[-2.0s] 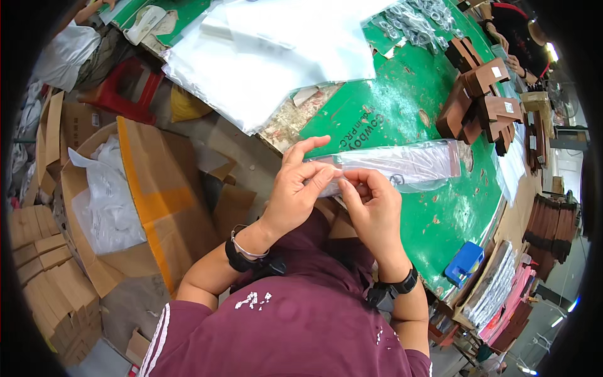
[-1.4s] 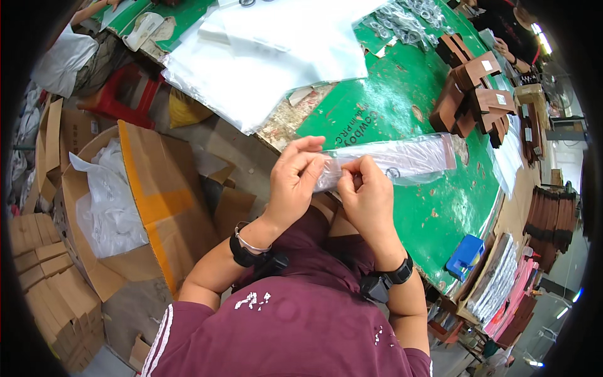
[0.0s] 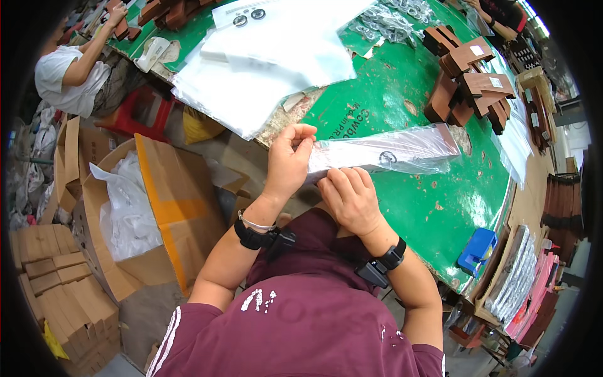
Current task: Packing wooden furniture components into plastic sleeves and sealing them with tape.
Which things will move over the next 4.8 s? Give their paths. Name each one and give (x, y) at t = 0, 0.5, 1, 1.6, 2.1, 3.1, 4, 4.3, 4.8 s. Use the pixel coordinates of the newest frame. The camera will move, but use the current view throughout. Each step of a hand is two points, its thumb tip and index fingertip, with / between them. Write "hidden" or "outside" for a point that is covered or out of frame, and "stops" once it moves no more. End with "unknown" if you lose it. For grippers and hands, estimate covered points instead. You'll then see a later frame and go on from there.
wooden piece in clear plastic sleeve: (382, 153) (383, 150) (386, 146) (384, 160) (365, 160) (383, 160) (387, 160) (388, 161) (392, 157)
left hand: (310, 139)/(313, 131) (309, 129)/(313, 124) (310, 126)/(318, 120) (316, 141)/(322, 137) (315, 137)/(316, 128) (315, 140)/(316, 133) (315, 143)/(314, 134) (315, 143)/(313, 135) (314, 146)/(323, 146)
right hand: (327, 191)/(325, 181) (331, 182)/(330, 172) (325, 165)/(326, 150) (397, 74)/(393, 78) (342, 114)/(346, 113) (354, 151)/(352, 146) (333, 159)/(330, 150) (332, 175)/(328, 157) (340, 167)/(340, 157)

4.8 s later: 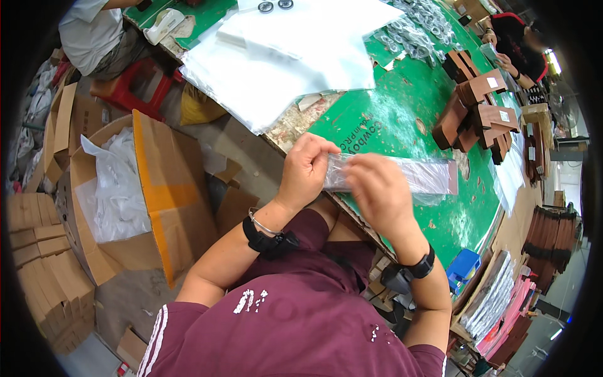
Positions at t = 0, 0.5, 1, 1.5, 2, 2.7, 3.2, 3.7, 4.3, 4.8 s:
wooden piece in clear plastic sleeve: (400, 174) (384, 178) (399, 172) (369, 194) (390, 190) (405, 180) (392, 179) (381, 161) stops
strip of clear tape: hidden hidden hidden hidden (339, 160) (332, 155) (385, 263) hidden hidden hidden
left hand: (323, 150)/(333, 152) (324, 161)/(332, 170) (322, 163)/(328, 170) (327, 183)/(332, 186) (324, 178)/(333, 183) (341, 184)/(326, 147) (321, 164)/(322, 160) (307, 142)/(307, 137) stops
right hand: (350, 177)/(352, 167) (336, 136)/(332, 137) (337, 136)/(340, 133) (332, 168)/(337, 159) (347, 143)/(350, 160) (346, 140)/(345, 137) (404, 260)/(406, 258) (385, 326)/(381, 325) (392, 324)/(393, 321) (381, 312)/(374, 311)

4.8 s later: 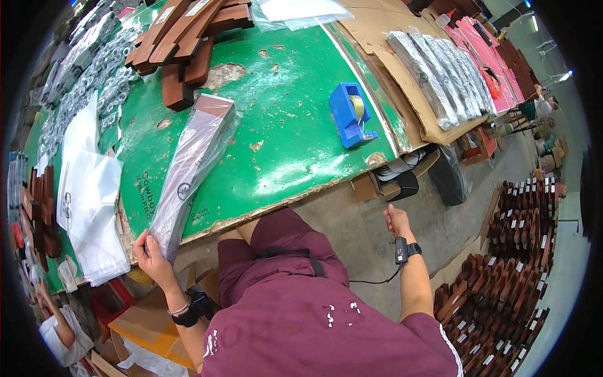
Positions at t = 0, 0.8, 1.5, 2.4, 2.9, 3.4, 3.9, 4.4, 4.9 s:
wooden piece in clear plastic sleeve: (193, 168) (195, 167) (192, 170) (198, 170) (195, 170) (192, 171) (186, 174) (165, 196) (163, 175)
strip of clear tape: hidden hidden hidden (370, 124) (383, 140) (366, 145) (242, 216) (160, 229) (158, 225)
right hand: (388, 206)/(383, 213) (391, 215)/(391, 201) (405, 135)/(406, 131) (386, 109)/(388, 109) (399, 136)/(403, 137) (367, 149)/(368, 153) (247, 223)/(250, 212) (171, 233)/(165, 225) (173, 216)/(168, 212)

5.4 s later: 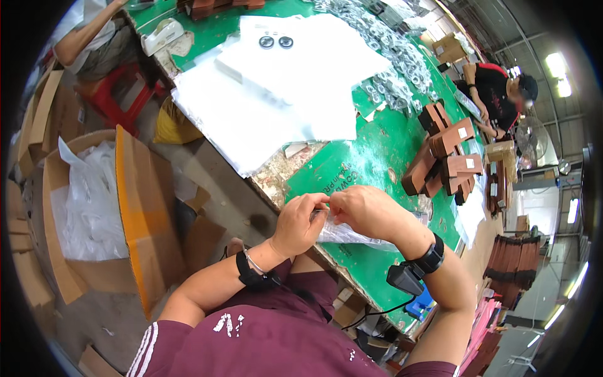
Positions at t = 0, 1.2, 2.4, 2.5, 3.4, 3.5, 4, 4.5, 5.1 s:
wooden piece in clear plastic sleeve: (363, 236) (364, 230) (381, 219) (381, 219) (377, 212) (385, 207) (403, 218) (396, 221) (399, 231)
strip of clear tape: (327, 206) (318, 219) hidden hidden hidden hidden hidden hidden hidden
left hand: (324, 211)/(325, 197) (315, 226)/(313, 209) (302, 184)/(310, 167) (301, 183)/(309, 166) (374, 222)/(395, 198) (384, 220)/(397, 192) (409, 219)/(404, 200) (400, 224)/(400, 204) (403, 234)/(399, 215)
right hand: (338, 218)/(342, 210) (322, 221)/(324, 211) (315, 229)/(339, 197) (314, 229)/(337, 196) (401, 233)/(415, 225) (410, 241)/(428, 240) (420, 227)/(435, 227) (422, 235)/(420, 236) (421, 239)/(433, 236)

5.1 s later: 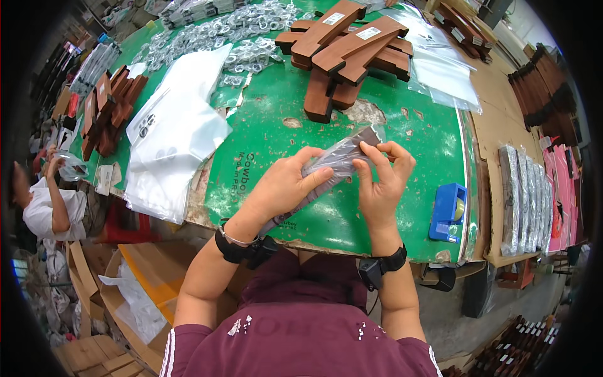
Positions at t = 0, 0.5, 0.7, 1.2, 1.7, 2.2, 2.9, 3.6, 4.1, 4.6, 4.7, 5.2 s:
wooden piece in clear plastic sleeve: (320, 174) (330, 187) (326, 194) (289, 183) (285, 188) (293, 191) (292, 195) (289, 180) (282, 169) (280, 169) (280, 169) (283, 172)
left hand: (328, 174)/(320, 156) (343, 200)/(330, 166) (339, 190)/(326, 174) (316, 178)/(305, 163) (289, 174)/(279, 174) (295, 178)/(284, 177) (296, 174)/(286, 177) (291, 175)/(282, 173) (282, 151)/(271, 157) (281, 149)/(271, 156) (283, 151)/(274, 157) (287, 153)/(276, 159)
right hand: (356, 162)/(366, 146) (361, 154)/(371, 158) (365, 154)/(374, 158) (342, 174)/(356, 171) (344, 177)/(360, 177) (341, 178)/(357, 182) (346, 175)/(362, 182) (332, 181)/(346, 178) (364, 170)/(370, 171) (348, 169)/(355, 172) (356, 168)/(362, 172) (354, 168)/(365, 168)

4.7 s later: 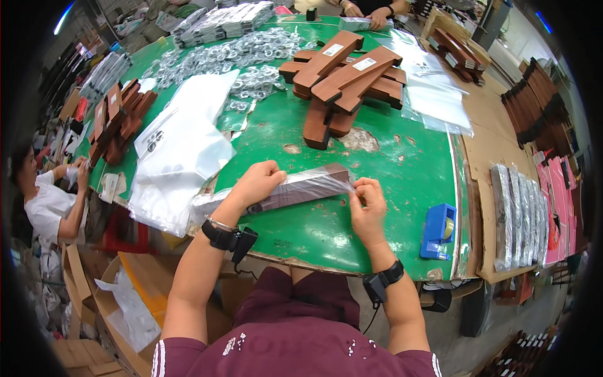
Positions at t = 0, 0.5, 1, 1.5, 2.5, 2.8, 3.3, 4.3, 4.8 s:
wooden piece in clear plastic sleeve: (280, 191) (282, 194) (283, 198) (288, 200) (290, 197) (292, 198) (293, 196) (292, 196) (286, 194)
strip of clear tape: hidden hidden hidden hidden hidden hidden (443, 240) (434, 256) (402, 272)
left hand: (283, 174)/(274, 180) (287, 176)/(276, 182) (292, 191)/(286, 187) (290, 189)/(285, 189) (297, 193)/(290, 189) (292, 192)/(285, 190) (293, 189)/(282, 191) (294, 186)/(284, 188) (298, 181)/(286, 184)
right hand: (351, 192)/(356, 195) (348, 191)/(359, 191) (352, 195)/(357, 197) (347, 202)/(354, 202) (348, 201)/(353, 197) (438, 230)/(447, 228) (446, 238)/(452, 238) (430, 259)/(429, 261) (403, 271)/(409, 273)

